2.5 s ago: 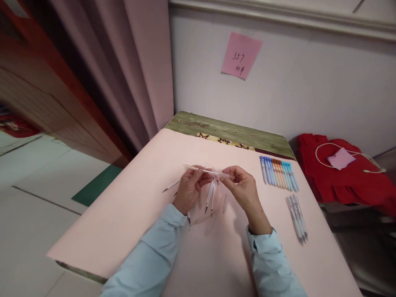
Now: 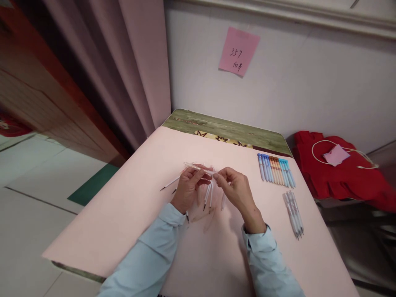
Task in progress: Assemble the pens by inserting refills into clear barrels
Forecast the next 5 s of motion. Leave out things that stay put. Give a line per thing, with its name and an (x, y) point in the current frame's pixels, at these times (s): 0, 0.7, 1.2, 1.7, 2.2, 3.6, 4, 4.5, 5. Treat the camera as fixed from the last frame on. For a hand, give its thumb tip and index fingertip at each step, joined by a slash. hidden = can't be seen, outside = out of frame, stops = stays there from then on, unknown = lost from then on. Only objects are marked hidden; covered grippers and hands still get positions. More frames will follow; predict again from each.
white refill with peach pen top: (197, 167) (197, 167) (201, 168) (242, 192) (286, 201) (286, 204) stops
clear pen barrel: (212, 174) (212, 174) (214, 179) (249, 211) (289, 217) (292, 224) stops
left hand: (204, 170)/(205, 169) (205, 171)/(206, 171) (209, 174)/(210, 175) (231, 192)/(229, 189) (201, 170)/(200, 171) (177, 181)/(178, 182) (175, 182)/(174, 183) (198, 173)/(196, 167) (190, 167)/(190, 169)
right hand: (215, 174)/(218, 182) (215, 173)/(215, 186) (212, 181)/(217, 186) (248, 210)/(250, 209) (291, 218)/(292, 220) (230, 179)/(229, 183) (231, 179)/(229, 184) (233, 178)/(231, 182) (235, 177)/(232, 182)

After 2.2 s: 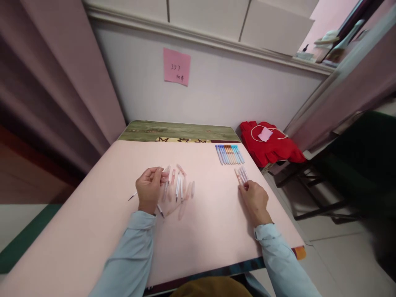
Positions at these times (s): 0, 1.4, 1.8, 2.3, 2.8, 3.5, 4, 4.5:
white pen refill: hidden hidden hidden (161, 171) (153, 174) (169, 178) (170, 181) (179, 184)
translucent pink pen top: hidden (180, 170) (180, 170) (180, 170) (180, 170) (180, 170) (187, 155) (181, 159)
left hand: (162, 169)/(162, 170) (144, 188)/(145, 190) (142, 189)/(141, 191) (160, 173)/(158, 169) (152, 169)/(152, 172) (169, 174)/(169, 172) (171, 173)/(174, 174) (181, 177)/(182, 182)
right hand: (243, 186)/(245, 187) (194, 171)/(195, 176) (194, 172)/(194, 176) (194, 169)/(195, 174) (196, 169)/(196, 173) (185, 173)/(187, 175) (188, 160)/(187, 160) (181, 164)/(180, 165)

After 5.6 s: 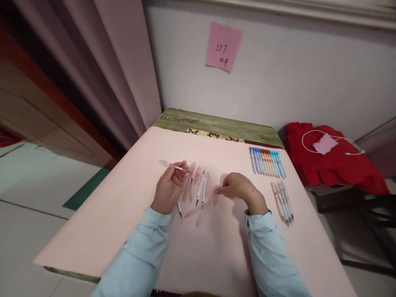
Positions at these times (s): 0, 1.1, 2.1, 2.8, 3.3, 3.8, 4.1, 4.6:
white pen refill: (181, 168) (187, 168) (172, 161) (188, 168) (187, 167) (190, 170) (190, 169) hidden
clear pen barrel: (217, 194) (218, 178) (218, 174) (217, 176) (211, 172) (205, 172) (200, 170) (197, 173)
left hand: (174, 165)/(180, 164) (179, 164)/(183, 163) (166, 164)/(170, 161) (181, 166)/(182, 165) (181, 165)/(181, 165) (185, 167)/(186, 167) stops
right hand: (217, 191)/(227, 196) (223, 181)/(222, 183) (221, 174)/(224, 174) (224, 181)/(224, 182) (219, 175)/(217, 176) (212, 175)/(209, 174) (204, 173)/(206, 171) (201, 172)/(204, 177)

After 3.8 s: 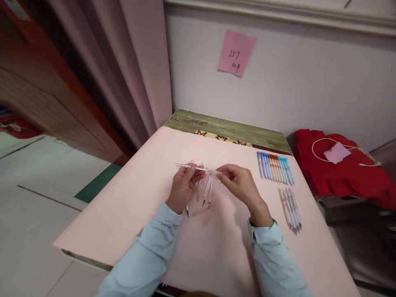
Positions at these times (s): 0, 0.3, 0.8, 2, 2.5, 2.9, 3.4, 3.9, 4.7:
translucent pink pen top: (183, 165) (184, 166) (184, 165) (187, 166) (187, 165) (187, 164) (210, 171) (279, 194) (278, 196)
clear pen barrel: (215, 172) (211, 170) (208, 172) (209, 175) (206, 174) (206, 175) (219, 189) (282, 209) (283, 216)
left hand: (196, 166)/(195, 167) (196, 168)/(196, 167) (196, 167)/(197, 168) (199, 169)/(201, 169) (199, 169)/(201, 170) (200, 169)/(202, 170) (219, 182)/(217, 179) (193, 166)/(192, 166) (177, 166)/(177, 164)
right hand: (221, 176)/(218, 174) (214, 174)/(216, 171) (212, 171)/(213, 177) (207, 176)/(213, 177) (208, 175)/(212, 181) (205, 177)/(209, 179) (222, 192)/(225, 194) (283, 211)/(286, 213) (230, 172)/(230, 175)

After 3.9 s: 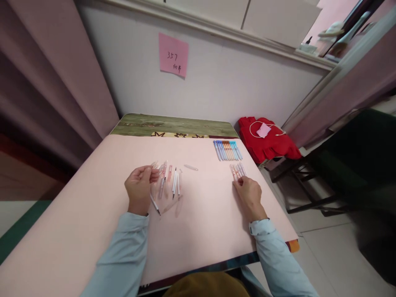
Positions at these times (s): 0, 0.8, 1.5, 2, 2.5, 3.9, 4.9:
left hand: (152, 168)/(152, 169) (135, 173)/(135, 172) (140, 168)/(139, 169) (138, 167)/(137, 172) (152, 174)/(148, 178) (146, 171)/(148, 173) (156, 181)/(158, 183)
right hand: (237, 182)/(240, 183) (191, 164)/(192, 167) (201, 164)/(202, 167) (183, 170)/(181, 171) (185, 171)/(184, 174) (191, 168)/(191, 172) (190, 170)/(192, 172)

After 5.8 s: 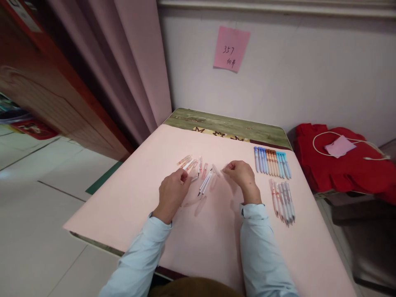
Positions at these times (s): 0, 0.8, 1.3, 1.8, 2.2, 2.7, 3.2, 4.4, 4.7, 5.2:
clear pen barrel: (192, 202) (192, 202) (192, 202) (197, 200) (201, 199) (182, 196) (167, 192) (189, 180) (191, 176) (195, 177)
white pen refill: (205, 180) (205, 180) (205, 180) (205, 180) (205, 180) (205, 180) (206, 174) (234, 171) (228, 169) (219, 154)
left hand: (191, 179)/(189, 182) (191, 175)/(194, 175) (191, 180)/(192, 178) (214, 218)/(209, 218) (207, 210)/(205, 210) (190, 197)/(185, 197) (170, 190)/(167, 190) (190, 182)/(188, 181) (193, 176)/(195, 174) (197, 179)/(199, 176)
right hand: (226, 170)/(227, 173) (210, 187)/(204, 185) (209, 187)/(203, 185) (229, 173)/(229, 172) (229, 177)/(231, 175) (216, 178)/(213, 179) (209, 180)/(210, 183) (232, 169)/(234, 170) (227, 162)/(227, 168) (217, 149)/(219, 154)

